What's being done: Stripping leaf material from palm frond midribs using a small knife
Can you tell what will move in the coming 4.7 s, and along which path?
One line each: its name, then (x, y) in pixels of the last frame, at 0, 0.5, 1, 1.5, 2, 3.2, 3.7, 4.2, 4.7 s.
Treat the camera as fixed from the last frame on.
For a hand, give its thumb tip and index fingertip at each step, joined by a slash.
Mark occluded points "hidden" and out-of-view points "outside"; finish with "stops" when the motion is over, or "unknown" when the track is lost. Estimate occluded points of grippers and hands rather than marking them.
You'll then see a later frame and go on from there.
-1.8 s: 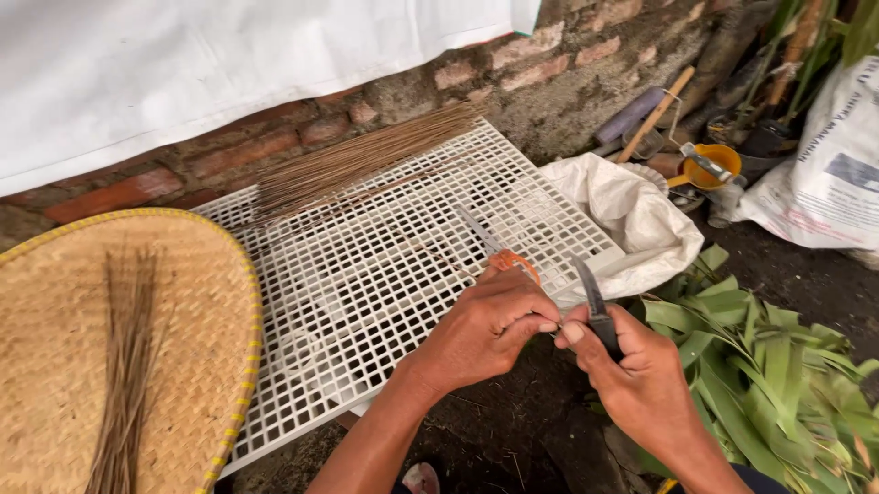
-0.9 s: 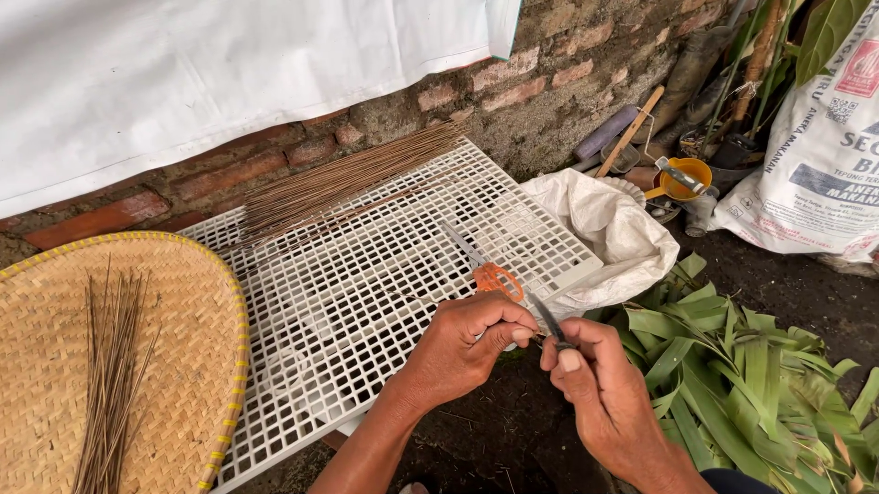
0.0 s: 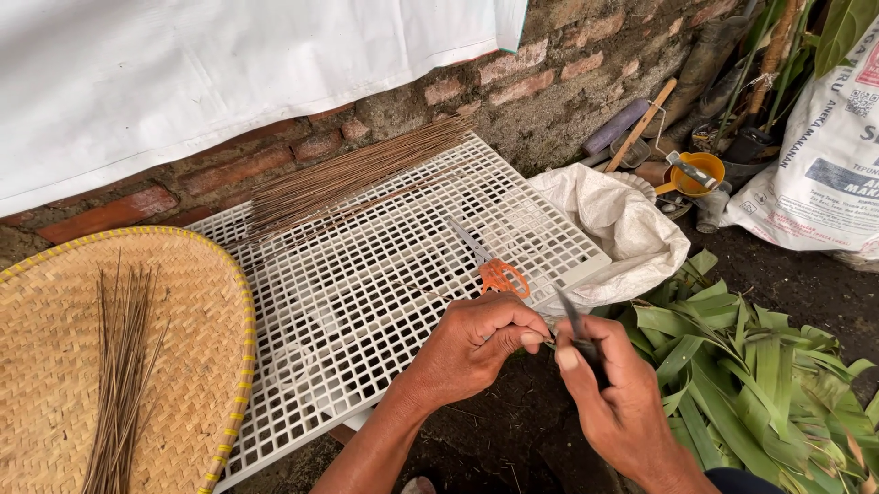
small black-handled knife: (580, 338) (558, 341) (559, 343) (562, 360) (559, 366) (563, 365) (560, 363) (569, 355) (561, 352)
left hand: (531, 326)/(546, 336) (533, 327)/(542, 341) (532, 323)/(539, 342) (536, 338)/(542, 345) (529, 345)/(542, 358) (515, 341)/(541, 356) (523, 344)/(544, 370) (523, 328)/(531, 333) (551, 339)/(551, 353)
right hand: (567, 356)/(564, 330) (573, 366)/(564, 342) (575, 367)/(564, 342) (565, 370)/(554, 349) (564, 378)/(552, 355) (565, 373)/(558, 377) (564, 373)/(564, 367) (576, 372)/(563, 378) (566, 369)/(569, 337)

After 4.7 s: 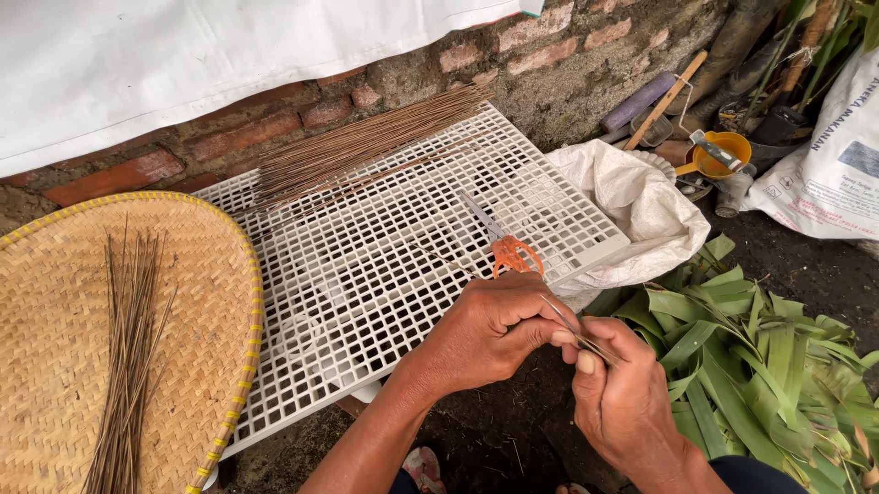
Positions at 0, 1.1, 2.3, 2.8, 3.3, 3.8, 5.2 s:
small black-handled knife: (578, 336) (575, 329) (561, 329) (577, 327) (568, 326) (588, 319) (168, 328)
thin palm midrib: (575, 338) (562, 316) (576, 330) (614, 325) (616, 329) (612, 291) (82, 352)
left hand: (572, 324)/(571, 339) (548, 306)/(549, 314) (537, 308)/(542, 315) (533, 308)/(539, 299) (539, 315)/(540, 314) (541, 302)/(541, 303) outside
right hand: (583, 354)/(586, 322) (577, 339)/(565, 346) (567, 354)/(573, 317) (582, 349)/(585, 314) (572, 349)/(577, 310) (560, 340)/(586, 307) (219, 302)/(193, 320)

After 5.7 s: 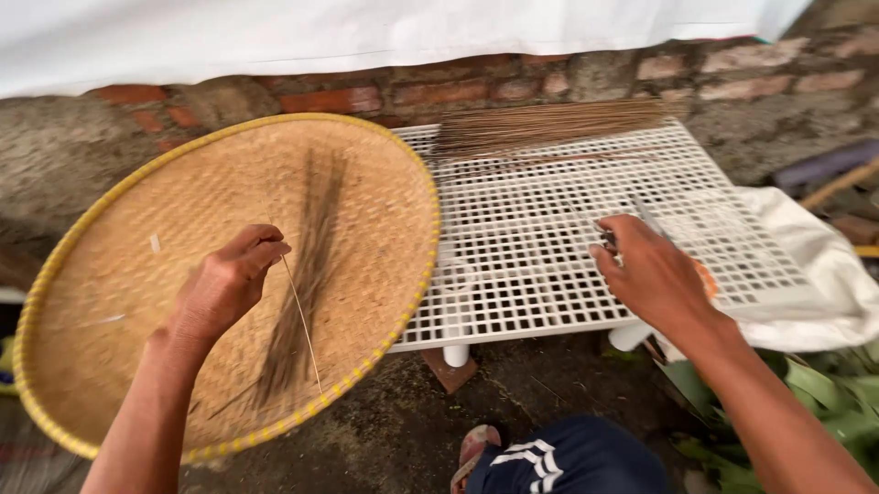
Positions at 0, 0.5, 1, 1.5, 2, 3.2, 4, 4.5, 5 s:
small black-handled knife: (608, 240) (731, 311) (795, 379) (773, 426) (728, 366) (631, 301) (759, 309) (875, 422) outside
thin palm midrib: (301, 318) (330, 249) (335, 243) (335, 243) (335, 243) (335, 243) hidden hidden hidden
thin palm midrib: hidden hidden hidden hidden (602, 40) (597, 152) (704, 140) (800, 349) (859, 260)
thin palm midrib: hidden hidden hidden hidden (606, 38) (597, 143) (703, 133) (805, 350) (867, 261)
small bunch of palm midribs: (556, 159) (556, 159) (556, 159) (542, 154) (601, 44) (592, 124) (616, 88) (545, 46) (542, 119)
left hand: (261, 258)/(285, 250) (311, 249)/(360, 233) (531, 182)/(525, 168) (522, 159)/(531, 149) (565, 74)/(570, 75) (589, 128)/(588, 120) (597, 108)/(604, 115) (530, 62)/(534, 62) (538, 142)/(535, 119)
right hand: (595, 252)/(602, 224) (718, 321)/(717, 305) (772, 391)/(784, 368) (750, 424)/(753, 404) (716, 378)/(725, 353) (604, 308)/(610, 308) (714, 303)/(711, 307) (813, 420)/(807, 411) (853, 389)/(844, 386)

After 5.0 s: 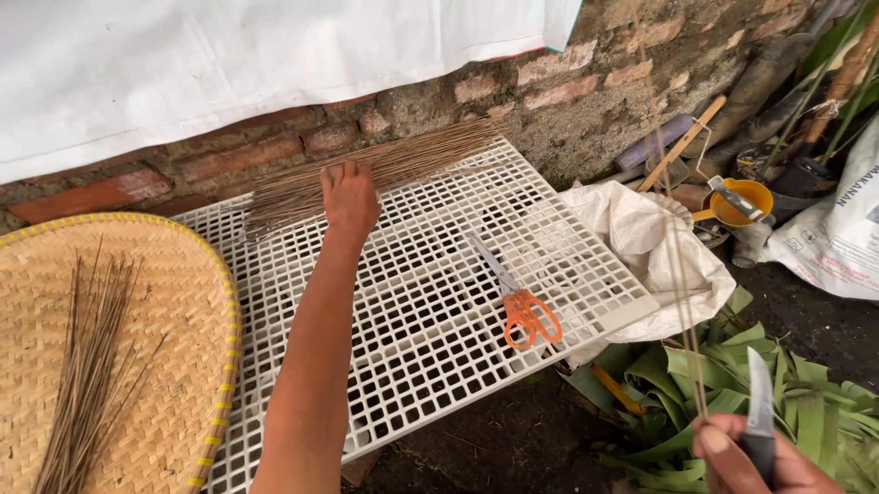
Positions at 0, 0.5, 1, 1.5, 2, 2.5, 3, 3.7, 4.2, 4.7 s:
small black-handled knife: (760, 436) (652, 422) (598, 460) (615, 457) (607, 452) (608, 455) (607, 453) (606, 446) (614, 423) (544, 283)
thin palm midrib: (679, 281) (570, 234) (517, 281) (519, 279) (504, 279) (501, 296) (500, 295) (485, 290) (436, 276) (373, 276)
thin palm midrib: (685, 281) (573, 238) (521, 286) (521, 286) (548, 290) (555, 301) (541, 303) (532, 299) (515, 308) (449, 245)
left hand: (374, 195)/(365, 171) (493, 335)/(498, 311) (550, 397)/(545, 398) (551, 379)/(548, 382) (540, 375)/(537, 380) (532, 375)/(539, 382) (529, 372)/(536, 386) (514, 368)/(518, 377) (482, 363)/(483, 373) (428, 358)/(429, 369)
right hand: (705, 430)/(699, 422) (607, 430)/(597, 418) (557, 465)/(552, 470) (573, 461)/(566, 466) (566, 456)/(564, 464) (568, 457)/(564, 478) (569, 455)/(563, 465) (572, 453)/(563, 449) (584, 434)/(581, 427) (527, 283)/(542, 295)

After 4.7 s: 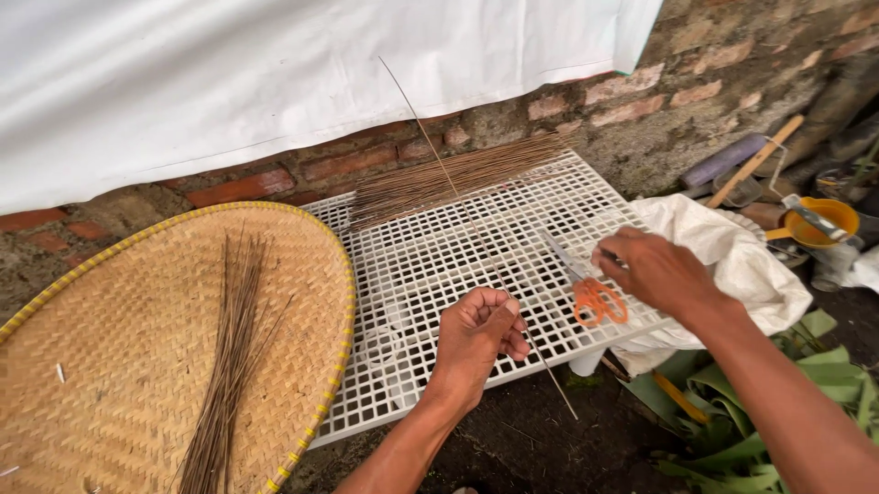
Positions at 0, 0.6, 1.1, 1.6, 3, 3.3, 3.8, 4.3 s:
small black-handled knife: (614, 261) (647, 318) (683, 381) (728, 412) (723, 411) (720, 408) (723, 410) (712, 406)
thin palm midrib: (477, 236) (470, 239) (481, 231) (507, 228) (462, 282) stops
thin palm midrib: (529, 226) (477, 202) hidden hidden hidden hidden hidden hidden
left hand: (517, 304)/(518, 312) (515, 287)/(515, 291) (546, 292)/(547, 294) (604, 324)/(598, 322) (639, 372)/(640, 374) stops
right hand: (598, 259)/(611, 273) (558, 210)/(566, 203) (646, 378)/(622, 382) (685, 402)/(683, 408) (675, 397)/(669, 397) (681, 403)/(668, 398) stops

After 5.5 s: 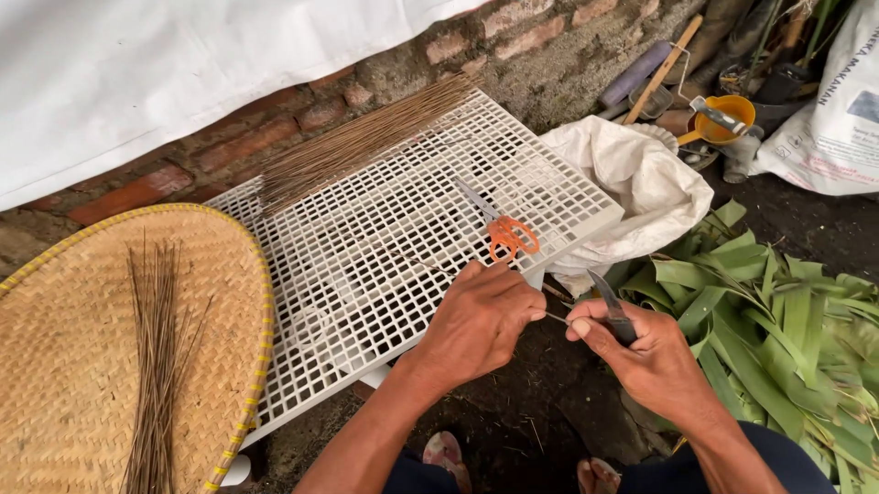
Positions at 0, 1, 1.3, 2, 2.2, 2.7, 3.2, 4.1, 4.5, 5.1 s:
small black-handled knife: (617, 316) (610, 326) (612, 335) (594, 338) (583, 332) (568, 342) (568, 341) (569, 344) (569, 344) (558, 359)
thin palm midrib: (391, 263) (408, 249) (402, 247) (404, 246) (411, 244) (422, 243) (423, 242) (426, 253) (426, 254) (420, 263)
left hand: (533, 305)/(534, 319) (532, 311)/(536, 315) (541, 318)/(545, 327) (544, 324)/(544, 330) (546, 326)/(548, 331) (554, 327)/(553, 338) (552, 324)/(551, 335) (559, 324)/(556, 336) (557, 322)/(557, 334) (552, 334)/(557, 344)
right hand: (580, 326)/(571, 329) (563, 330)/(556, 326) (559, 342)/(557, 333) (609, 341)/(569, 325) (591, 350)/(574, 335) (578, 368)/(568, 340) (575, 366)/(563, 338) (578, 367)/(570, 342) (576, 370)/(572, 339) (566, 367)/(557, 343)

